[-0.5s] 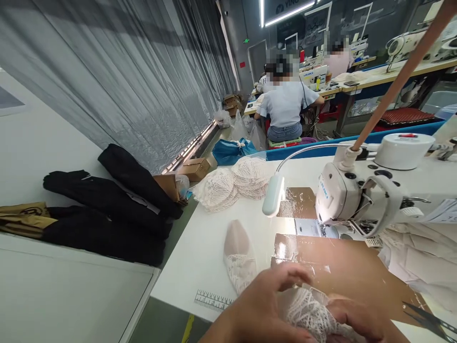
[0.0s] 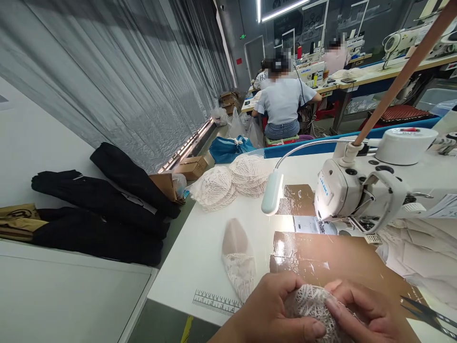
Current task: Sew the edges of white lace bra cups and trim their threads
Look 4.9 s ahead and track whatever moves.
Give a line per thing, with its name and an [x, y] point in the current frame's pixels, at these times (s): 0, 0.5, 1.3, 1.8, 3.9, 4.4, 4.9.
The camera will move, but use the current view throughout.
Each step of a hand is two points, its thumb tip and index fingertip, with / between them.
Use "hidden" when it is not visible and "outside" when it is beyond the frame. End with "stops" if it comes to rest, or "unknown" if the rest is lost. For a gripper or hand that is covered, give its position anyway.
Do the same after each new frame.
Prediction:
white lace bra cup: [239, 259] [239, 259] [239, 259] [239, 259] [239, 259] [238, 276] [290, 290]
white lace bra cup: [313, 313] [332, 313] [345, 297] [309, 239] [275, 271] stops
left hand: [328, 337]/[314, 311] [334, 307]/[316, 303] [304, 259]/[292, 268] unknown

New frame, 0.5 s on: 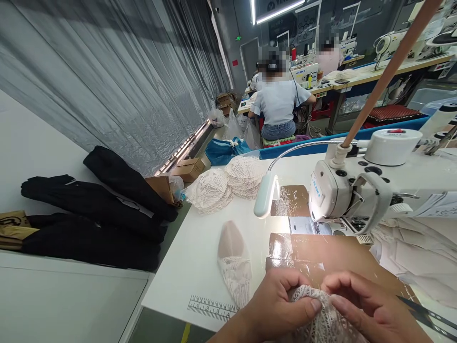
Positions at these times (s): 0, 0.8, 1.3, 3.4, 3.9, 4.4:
white lace bra cup: [234, 263] [234, 263] [234, 263] [234, 263] [233, 280] [284, 294]
white lace bra cup: [321, 318] [332, 302] [301, 242] [267, 275] stops
left hand: [327, 309]/[311, 305] [298, 262]/[286, 271] unknown
right hand: [327, 297]/[319, 294] [343, 281]/[338, 291] [336, 250]/[322, 253] unknown

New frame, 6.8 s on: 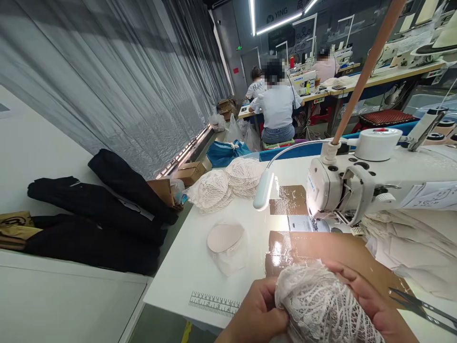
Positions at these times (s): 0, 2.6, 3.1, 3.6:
white lace bra cup: [325, 305] [317, 295] [289, 231] [297, 242]
left hand: [303, 323]/[308, 315] [304, 263]/[294, 274] [308, 245]/[309, 248] [313, 242]/[317, 245]

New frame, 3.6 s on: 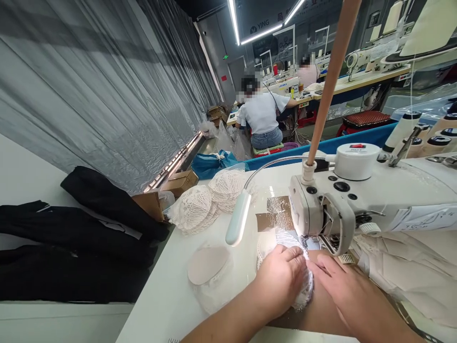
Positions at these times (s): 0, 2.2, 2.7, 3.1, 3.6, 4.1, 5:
white lace bra cup: [289, 262] hidden [300, 259] [297, 267] [294, 265] [294, 258] [284, 245]

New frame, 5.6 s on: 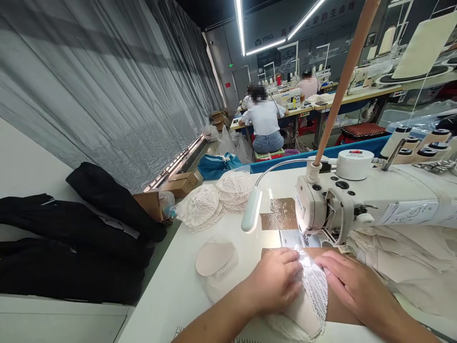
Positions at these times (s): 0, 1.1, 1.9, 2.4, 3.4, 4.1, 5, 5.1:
white lace bra cup: [306, 293] [297, 273] [297, 275] [296, 270] [297, 267] [289, 244] [278, 231] [279, 230]
left hand: [302, 285]/[307, 271] [293, 266]/[304, 256] [295, 264]/[295, 266] [308, 285]/[316, 278] [302, 281]/[310, 263] [295, 255]/[305, 243] [294, 250]/[303, 241] [293, 248]/[300, 240]
right hand: [331, 270]/[314, 266] [330, 267]/[315, 266] [336, 288]/[320, 290] [341, 294]/[322, 295] [340, 285]/[318, 284] [334, 266]/[309, 254] stops

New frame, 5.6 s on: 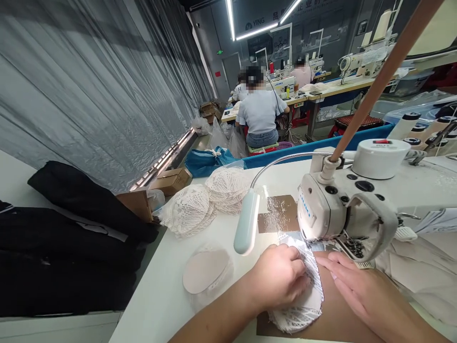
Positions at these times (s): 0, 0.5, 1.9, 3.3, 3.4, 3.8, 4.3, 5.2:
white lace bra cup: [300, 286] [300, 286] [289, 246] [289, 246] [289, 246] [290, 245] [288, 242] [289, 242]
left hand: [310, 284]/[300, 277] [311, 282]/[312, 257] [308, 279]/[308, 262] [301, 270]/[295, 273] [301, 269]/[295, 273] [301, 272]/[295, 272] [307, 286]/[298, 274] [300, 275]/[297, 276]
right hand: [337, 275]/[314, 257] [336, 275]/[311, 257] [335, 272]/[313, 256] [335, 275]/[313, 264] [334, 276]/[311, 266] [334, 282]/[306, 272] [335, 280]/[307, 269] [334, 277]/[311, 265]

